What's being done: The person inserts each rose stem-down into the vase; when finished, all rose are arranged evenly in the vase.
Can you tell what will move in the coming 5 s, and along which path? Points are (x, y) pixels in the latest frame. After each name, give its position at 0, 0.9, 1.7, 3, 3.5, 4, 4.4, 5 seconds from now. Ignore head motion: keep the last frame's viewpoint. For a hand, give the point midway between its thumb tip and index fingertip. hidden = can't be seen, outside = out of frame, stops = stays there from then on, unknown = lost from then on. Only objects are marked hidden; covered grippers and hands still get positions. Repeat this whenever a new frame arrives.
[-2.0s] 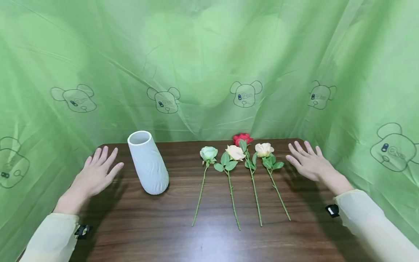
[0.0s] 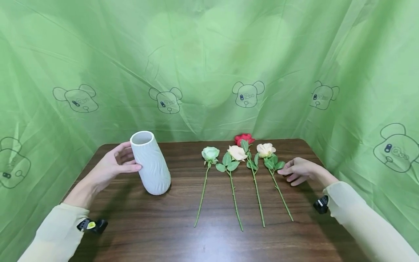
peach rose: (272, 171) (271, 171) (274, 171) (275, 161) (269, 159) (265, 156) (258, 154) (246, 155)
right hand: (282, 174) (276, 179) (278, 179) (279, 170) (273, 168) (269, 163) (260, 160) (247, 154)

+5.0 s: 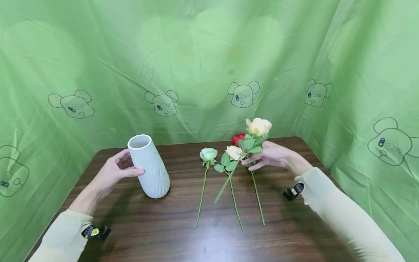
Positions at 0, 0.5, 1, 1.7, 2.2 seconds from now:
peach rose: (244, 155) (234, 146) (230, 132) (225, 121) (213, 108)
right hand: (244, 153) (239, 142) (237, 125) (225, 119) (213, 106)

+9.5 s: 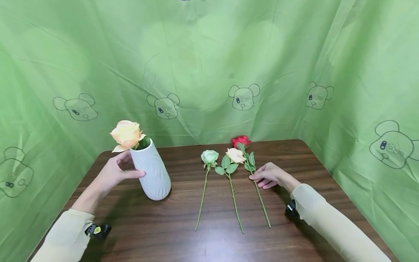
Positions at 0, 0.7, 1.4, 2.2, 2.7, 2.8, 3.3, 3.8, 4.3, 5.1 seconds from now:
red rose: (251, 170) (252, 169) (253, 170) (252, 164) (245, 149) (243, 148) (233, 142) (240, 144) (234, 131) (220, 113)
right hand: (252, 178) (252, 178) (253, 179) (253, 170) (246, 160) (243, 159) (228, 157) (226, 153) (223, 137) (203, 122)

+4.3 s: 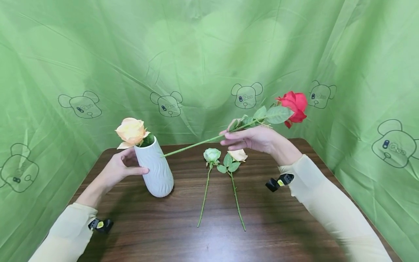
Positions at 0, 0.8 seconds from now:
red rose: (238, 130) (223, 112)
right hand: (226, 136) (207, 120)

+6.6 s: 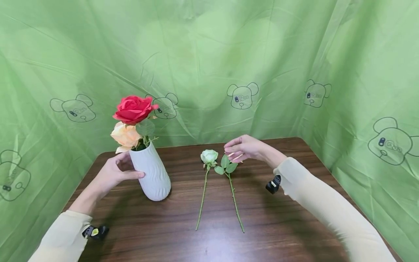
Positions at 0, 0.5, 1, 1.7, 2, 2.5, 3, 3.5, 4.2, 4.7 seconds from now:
pale peach rose: (229, 175) (229, 175) (229, 175) (229, 175) (229, 176) (230, 176) (233, 173) (235, 160) (237, 148) (230, 148)
right hand: (224, 150) (233, 165) (231, 176) (228, 180) (228, 180) (229, 180) (232, 177) (233, 164) (232, 155) (225, 153)

